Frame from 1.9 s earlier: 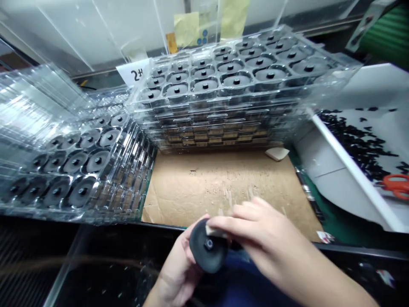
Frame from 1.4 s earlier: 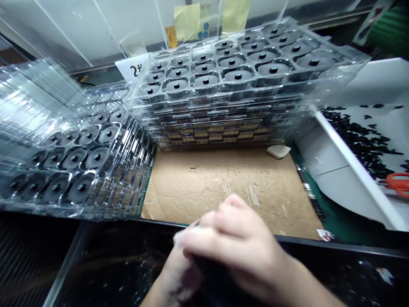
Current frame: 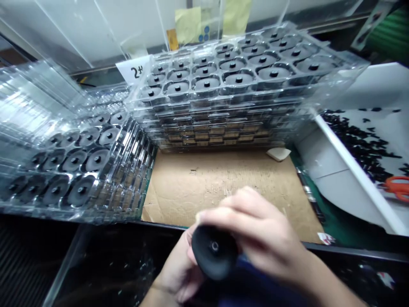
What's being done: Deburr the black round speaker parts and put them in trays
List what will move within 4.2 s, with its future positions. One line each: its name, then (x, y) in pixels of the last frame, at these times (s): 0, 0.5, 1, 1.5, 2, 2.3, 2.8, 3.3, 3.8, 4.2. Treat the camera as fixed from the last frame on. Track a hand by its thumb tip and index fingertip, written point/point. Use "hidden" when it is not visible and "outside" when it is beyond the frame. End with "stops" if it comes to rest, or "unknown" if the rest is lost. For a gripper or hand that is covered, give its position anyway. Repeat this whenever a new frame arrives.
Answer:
black round speaker part: (214, 250) (208, 242) (202, 229) (197, 219) (199, 224) (206, 232) (195, 239) (208, 236) (208, 243) (212, 253)
white triangular sponge: (201, 217) (256, 221) (177, 235) (229, 209) (187, 210) (215, 215) (218, 199) stops
left hand: (211, 248)/(219, 224) (192, 242)/(211, 216) unknown
right hand: (231, 223)/(208, 220) (256, 222)/(244, 211) (216, 229)/(194, 230) (231, 210)/(222, 203) (208, 227)/(190, 213) (228, 231)/(207, 220) (223, 197)/(216, 191) (227, 211)/(218, 210) (220, 245)/(214, 237) (220, 261)/(222, 258)

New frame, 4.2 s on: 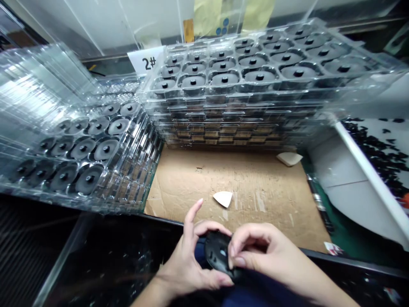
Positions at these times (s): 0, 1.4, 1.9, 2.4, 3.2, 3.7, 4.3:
black round speaker part: hidden hidden hidden hidden (335, 192) (220, 221) (181, 204)
left hand: (230, 281)/(199, 200) (81, 104)/(74, 98) unknown

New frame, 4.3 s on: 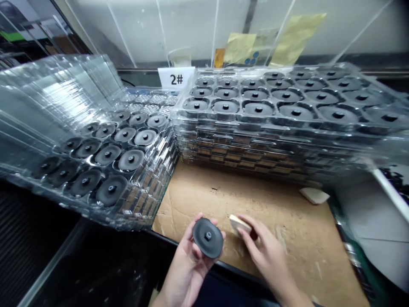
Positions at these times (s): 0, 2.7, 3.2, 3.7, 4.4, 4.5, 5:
white triangular sponge: (240, 225) (231, 299) (252, 243) (240, 278) (252, 251) (266, 245) (278, 264)
black round speaker part: (208, 237) hidden (244, 275) (252, 264) (257, 292) (255, 292) (265, 296)
right hand: (239, 231)/(233, 221) outside/(247, 299) (254, 242)/(243, 234) (264, 305)/(244, 282) (284, 271)/(258, 259) (279, 258)/(260, 244) (302, 286)/(280, 258)

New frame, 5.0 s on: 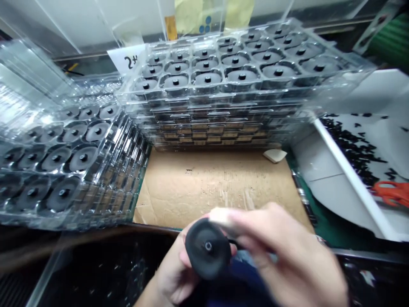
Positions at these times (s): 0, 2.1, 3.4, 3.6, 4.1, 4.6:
white triangular sponge: (222, 219) hidden (198, 206) (219, 207) (192, 223) (223, 235)
black round speaker part: (208, 248) (199, 263) (203, 235) (197, 231) (205, 216) (199, 226)
left hand: (194, 251)/(211, 217) (204, 255)/(211, 227) (194, 250)/(205, 216) (184, 243)/(195, 206) (195, 229)/(202, 204) (189, 235)/(199, 204)
right hand: (238, 231)/(220, 213) (211, 245)/(189, 251) (212, 215)/(196, 213) (223, 206)/(212, 202) (216, 235)/(198, 221) (230, 235)/(212, 228)

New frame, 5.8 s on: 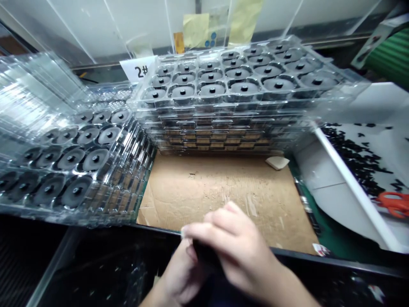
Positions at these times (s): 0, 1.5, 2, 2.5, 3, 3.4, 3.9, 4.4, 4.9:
white triangular sponge: (185, 232) (222, 223) (229, 246) (230, 211) (223, 242) (248, 242) (223, 207) stops
black round speaker part: (206, 253) (216, 238) (207, 237) (206, 246) (207, 246) (207, 225) (211, 234) (231, 254) (236, 267)
left hand: (202, 245)/(215, 232) (206, 244)/(213, 218) (195, 240)/(203, 213) (202, 256)/(205, 219) (201, 249)/(204, 215) (197, 230)/(203, 208) (190, 229)/(211, 211) (242, 281)/(195, 213) (252, 298)/(222, 226)
right hand: (215, 237)/(196, 233) (236, 231)/(215, 224) (232, 236)/(224, 232) (233, 218)/(219, 211) (235, 241)/(221, 225) (252, 234)/(243, 228) (230, 208)/(224, 200) (255, 242)/(248, 228) (258, 294)/(246, 262)

